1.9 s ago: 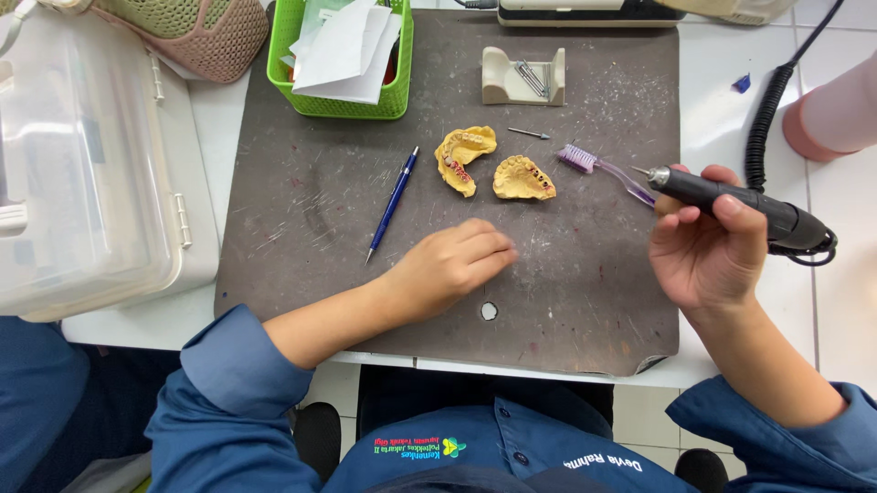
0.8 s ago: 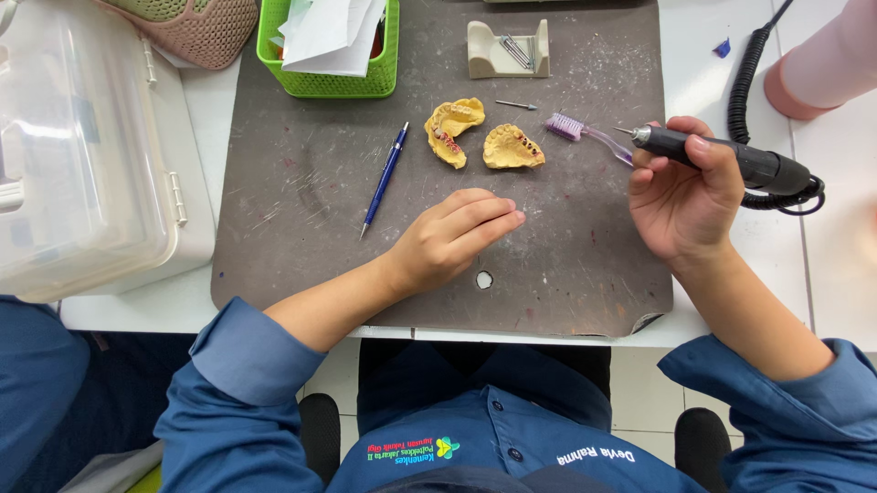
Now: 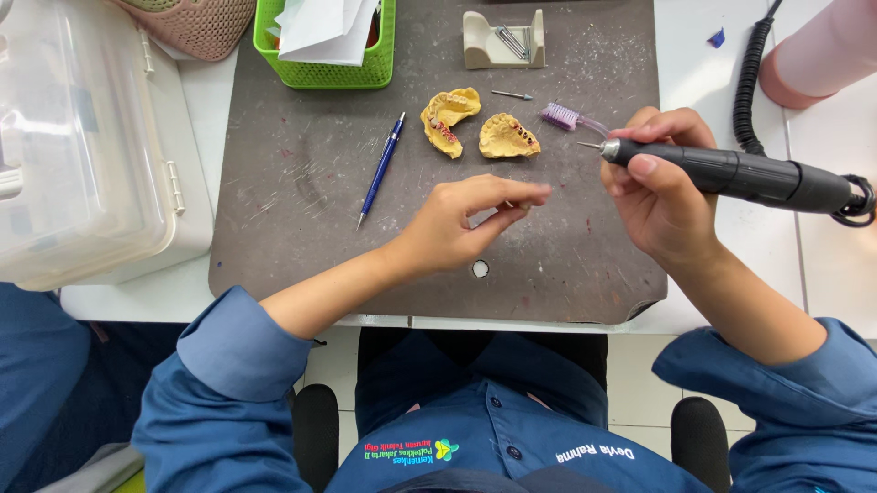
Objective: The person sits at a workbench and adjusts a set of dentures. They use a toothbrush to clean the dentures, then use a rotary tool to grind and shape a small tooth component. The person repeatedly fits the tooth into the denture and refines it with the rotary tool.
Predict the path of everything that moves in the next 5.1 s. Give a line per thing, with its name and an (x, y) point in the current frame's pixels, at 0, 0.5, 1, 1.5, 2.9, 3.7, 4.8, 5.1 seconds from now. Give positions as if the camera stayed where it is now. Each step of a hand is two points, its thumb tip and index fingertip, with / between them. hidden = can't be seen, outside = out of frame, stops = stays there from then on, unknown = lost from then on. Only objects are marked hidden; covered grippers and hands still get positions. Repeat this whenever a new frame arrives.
black rotary handpiece: (729, 174) (708, 230) (686, 273) (680, 283) (675, 273) stops
small beige dental bridge: hidden (515, 196) (526, 235) (527, 239) (522, 236) stops
left hand: (514, 216)/(541, 187) (510, 206)/(519, 183) (513, 238)/(516, 224) (516, 250)/(509, 236) stops
right hand: (642, 159)/(651, 143) (599, 216)/(616, 194) (570, 259)/(584, 232) (565, 264)/(582, 236) (557, 259)/(566, 231) stops

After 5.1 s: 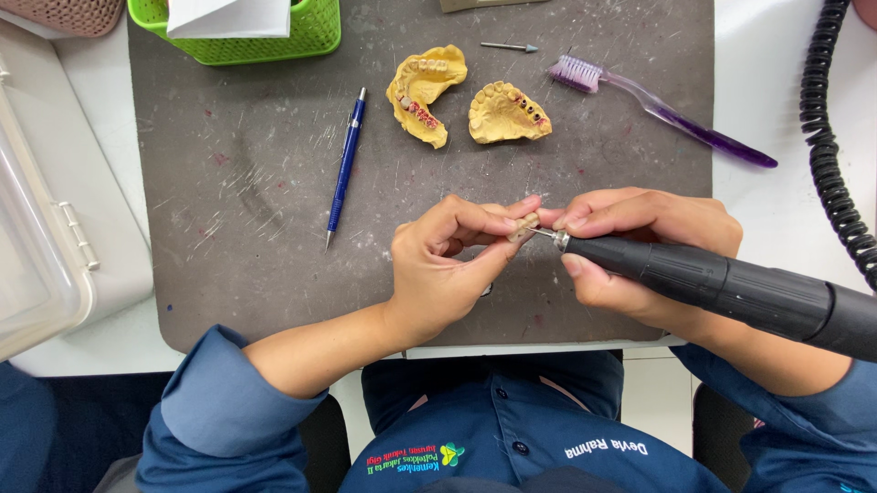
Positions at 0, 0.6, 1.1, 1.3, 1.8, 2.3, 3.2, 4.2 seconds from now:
black rotary handpiece: (724, 286) (722, 289) (721, 287) (721, 286) (720, 285) (720, 285) outside outside
small beige dental bridge: (523, 227) (523, 229) (520, 230) (520, 229) (519, 229) (518, 228) (535, 177) (515, 171)
left hand: (514, 240)/(506, 231) (515, 241)/(505, 232) (514, 243)/(503, 232) (514, 242)/(504, 231) (514, 242)/(501, 232) (512, 240)/(501, 231) (538, 193)/(534, 157) (515, 188)/(508, 143)
right hand: (567, 259)/(580, 228) (568, 261)/(581, 232) (569, 261)/(582, 230) (568, 260)/(581, 231) (566, 261)/(580, 233) (564, 260)/(580, 231) outside outside

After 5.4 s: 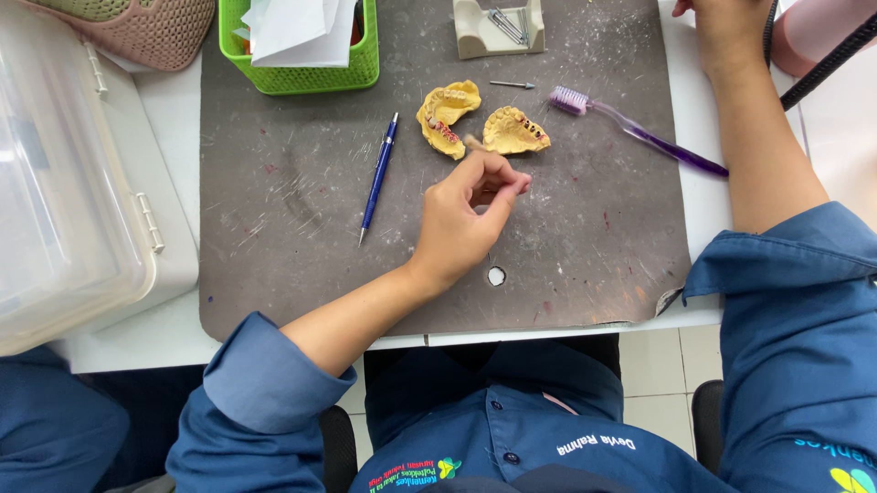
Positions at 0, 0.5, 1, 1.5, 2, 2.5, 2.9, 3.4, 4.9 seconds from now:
black rotary handpiece: hidden hidden (818, 19) (755, 139) (714, 251) (715, 252) (711, 260) (706, 267) (699, 235)
small beige dental bridge: (474, 144) (470, 156) (499, 166) (528, 176) (537, 213) (547, 229) (547, 230) (547, 240) (547, 255)
left hand: (514, 187)/(514, 179) (464, 147)/(469, 128) (463, 164)/(468, 154) (518, 192)/(527, 166) (538, 224)/(538, 199) (537, 241)/(539, 221) (536, 244)/(540, 215) (542, 256)/(540, 230) (549, 270)/(540, 238)

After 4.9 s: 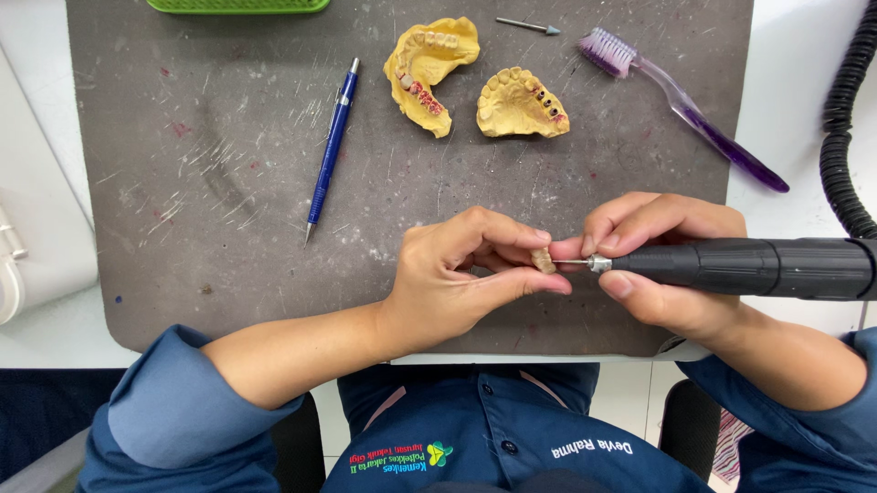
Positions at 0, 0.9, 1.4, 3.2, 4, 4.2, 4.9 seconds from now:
black rotary handpiece: (743, 267) (736, 261) (733, 265) (863, 154) outside outside outside
small beige dental bridge: (543, 259) (543, 254) (542, 257) hidden (454, 183) (469, 95) hidden
right hand: (610, 275)/(613, 249) (600, 268)/(604, 244) (601, 269)/(605, 247) (782, 117)/(816, 86) (831, 43)/(839, 39) (802, 56)/(811, 47) (767, 86)/(779, 68)

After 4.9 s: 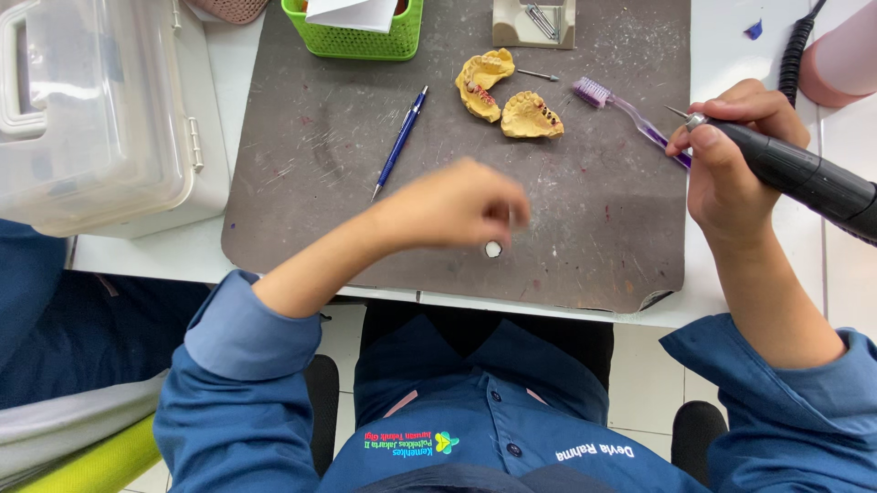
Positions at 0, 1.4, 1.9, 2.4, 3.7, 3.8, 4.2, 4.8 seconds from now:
black rotary handpiece: (795, 170) (774, 207) (742, 237) (719, 251) (701, 256) stops
small beige dental bridge: hidden hidden (557, 218) (559, 235) (557, 246) stops
left hand: (493, 220)/(509, 204) outside (557, 235)/(562, 197) (558, 254)/(555, 221) (561, 264)/(546, 236) stops
right hand: (704, 129)/(712, 119) (655, 178)/(667, 162) (622, 214)/(628, 194) (602, 250)/(604, 233) (598, 261)/(602, 244) stops

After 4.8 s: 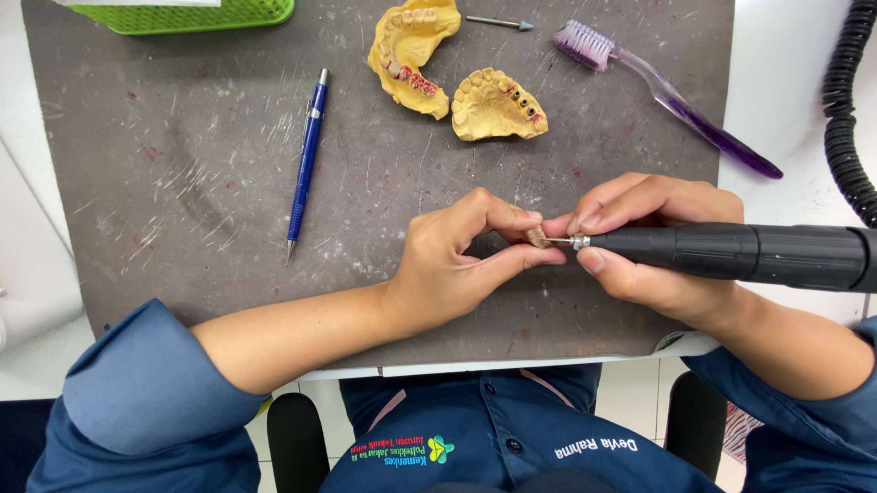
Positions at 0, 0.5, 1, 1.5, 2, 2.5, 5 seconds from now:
black rotary handpiece: (733, 252) (738, 261) (741, 255) (741, 255) (738, 254) (751, 270) hidden
small beige dental bridge: (537, 237) (530, 233) (537, 224) (535, 224) (534, 220) (536, 210) (530, 154)
left hand: (543, 257)/(521, 226) (538, 247)/(522, 220) (535, 236)/(541, 204) (535, 237)/(538, 206) (532, 231)/(537, 205) (538, 225)/(540, 204) (535, 168)/(530, 135)
right hand: (589, 251)/(594, 232) (603, 252)/(611, 230) (604, 244)/(619, 221) (604, 246)/(615, 222) (599, 243)/(613, 221) (608, 248)/(627, 220) unknown

